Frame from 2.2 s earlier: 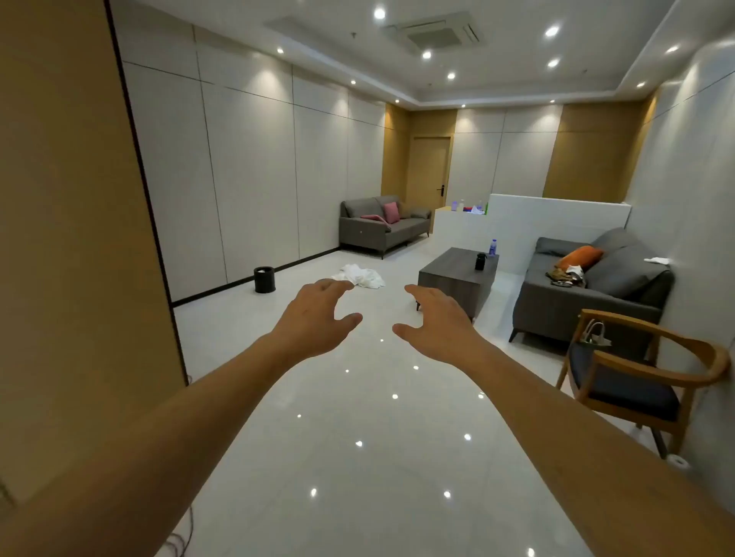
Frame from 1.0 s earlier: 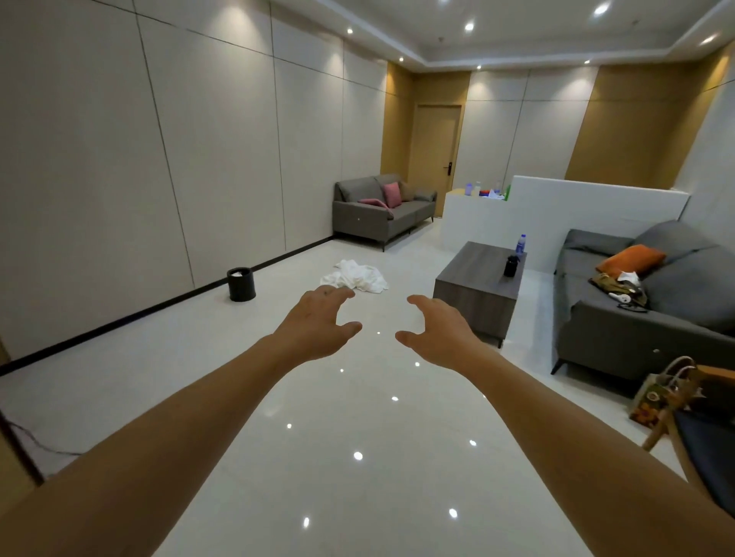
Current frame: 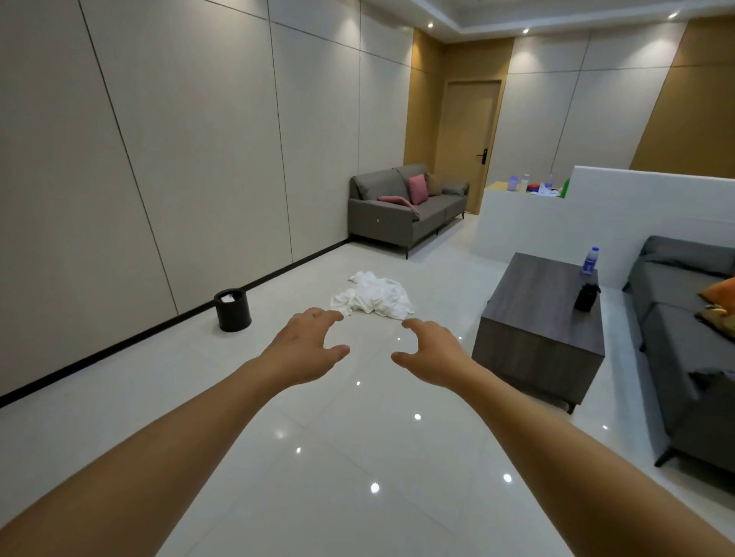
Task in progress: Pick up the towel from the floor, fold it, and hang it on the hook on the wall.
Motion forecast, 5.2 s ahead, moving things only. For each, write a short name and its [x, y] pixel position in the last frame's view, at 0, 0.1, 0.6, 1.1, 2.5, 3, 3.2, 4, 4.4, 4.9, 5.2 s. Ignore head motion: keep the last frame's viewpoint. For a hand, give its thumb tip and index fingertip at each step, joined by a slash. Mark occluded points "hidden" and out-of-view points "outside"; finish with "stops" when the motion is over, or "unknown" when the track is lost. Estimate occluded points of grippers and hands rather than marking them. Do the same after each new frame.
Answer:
white towel: hidden hidden hidden hidden [371, 288] [371, 288] [371, 288] [367, 289] [365, 285] [363, 222] [364, 206]
left hand: [346, 344]/[340, 312] [343, 331]/[338, 304] [338, 241]/[336, 229] [337, 237]/[337, 229] [352, 220]/[352, 220] [353, 253]/[351, 254] [350, 272]/[349, 273] [354, 284]/[353, 285] [355, 280]/[354, 282] [366, 216]/[367, 216] [372, 192]/[375, 191]
right hand: [393, 353]/[405, 321] [384, 341]/[394, 313] [365, 252]/[375, 239] [359, 236]/[366, 229] [367, 226]/[370, 229] [365, 260]/[366, 263] [361, 280]/[362, 282] [358, 296]/[364, 294] [365, 287]/[364, 287] [369, 212]/[369, 215] [376, 187]/[376, 190]

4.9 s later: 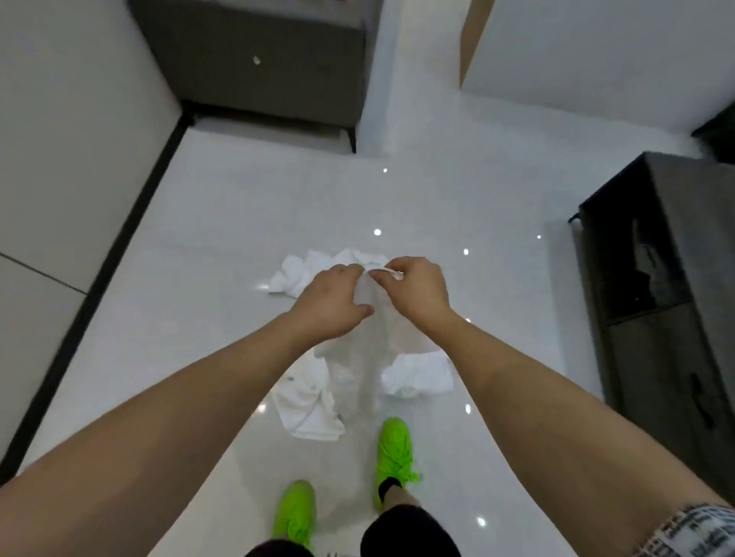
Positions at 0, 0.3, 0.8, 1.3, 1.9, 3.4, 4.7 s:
white towel: [370, 339] [403, 344] outside outside outside outside outside
left hand: [372, 305]/[362, 279] [449, 243]/[446, 211] outside unknown
right hand: [373, 268]/[378, 281] [497, 225]/[500, 246] outside unknown

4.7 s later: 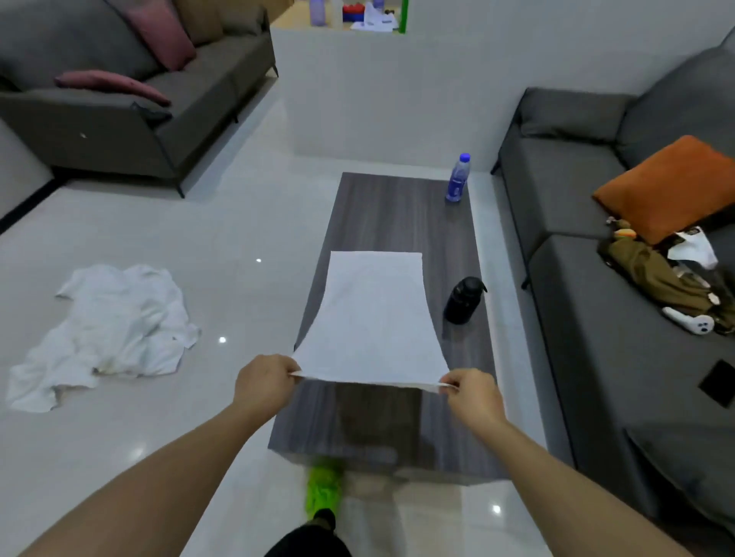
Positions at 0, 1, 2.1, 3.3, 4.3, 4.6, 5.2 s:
white towel: [373, 322] [359, 383] [360, 387] [363, 385] [377, 307] [372, 316] [378, 217]
left hand: [293, 374]/[299, 377] [316, 351]/[309, 346] [326, 357]/[323, 337] [311, 349]/[305, 354] [288, 244]/[286, 246] [290, 237]/[286, 233] [308, 194]/[310, 195]
right hand: [449, 388]/[439, 390] [409, 359]/[416, 357] [403, 355]/[408, 367] [428, 355]/[433, 357] [474, 264]/[498, 286] [465, 239]/[472, 243] [443, 212]/[447, 210]

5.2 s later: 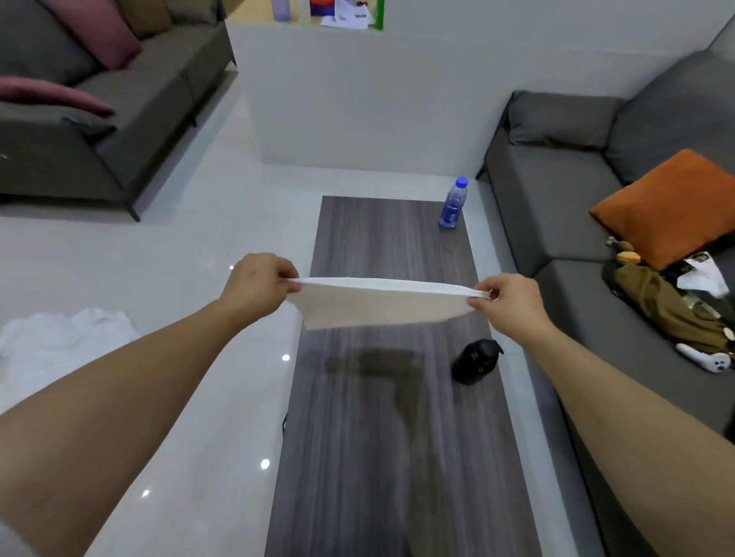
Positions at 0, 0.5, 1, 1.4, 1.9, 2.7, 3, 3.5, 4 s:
white towel: [385, 302] [389, 435] [393, 496] [390, 493] [373, 537] hidden hidden hidden hidden
left hand: [293, 281]/[296, 281] [321, 493]/[321, 494] [357, 530]/[344, 521] [367, 429]/[364, 409] [332, 494]/[328, 493] unknown
right hand: [470, 299]/[473, 294] [469, 504]/[468, 497] [436, 500]/[441, 499] [396, 427]/[393, 409] [364, 487]/[363, 482] unknown

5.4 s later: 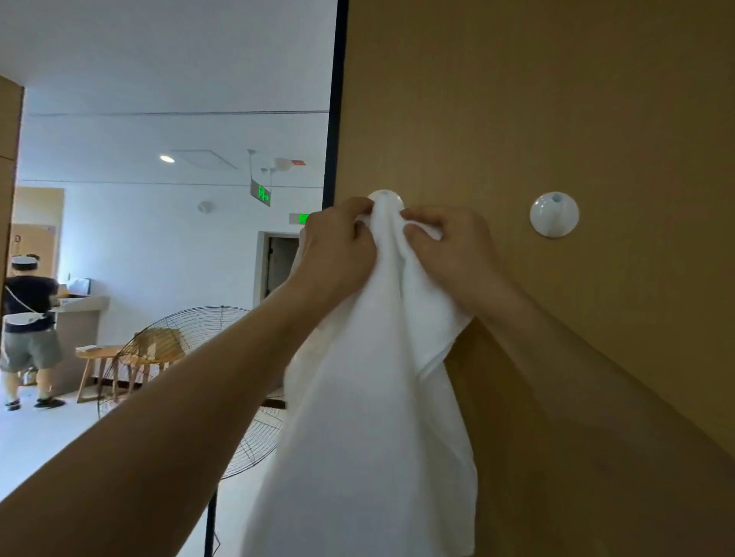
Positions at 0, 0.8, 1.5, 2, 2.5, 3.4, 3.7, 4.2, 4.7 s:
white towel: [373, 396] [304, 387] [209, 427] hidden hidden hidden hidden hidden hidden
left hand: [358, 218]/[375, 202] [347, 359]/[338, 305] unknown
right hand: [407, 225]/[397, 210] [366, 386]/[397, 348] unknown

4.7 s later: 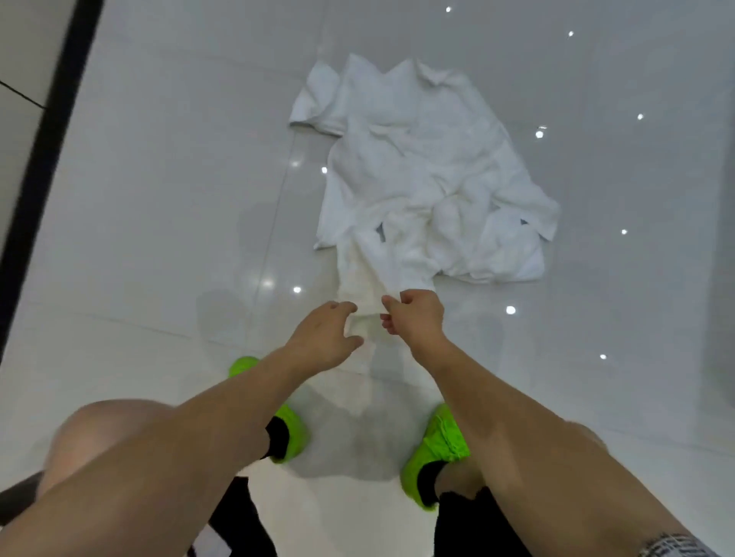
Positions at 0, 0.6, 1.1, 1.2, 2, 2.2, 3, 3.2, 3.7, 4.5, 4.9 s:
white towel: [379, 273] hidden hidden hidden hidden hidden hidden hidden hidden outside outside

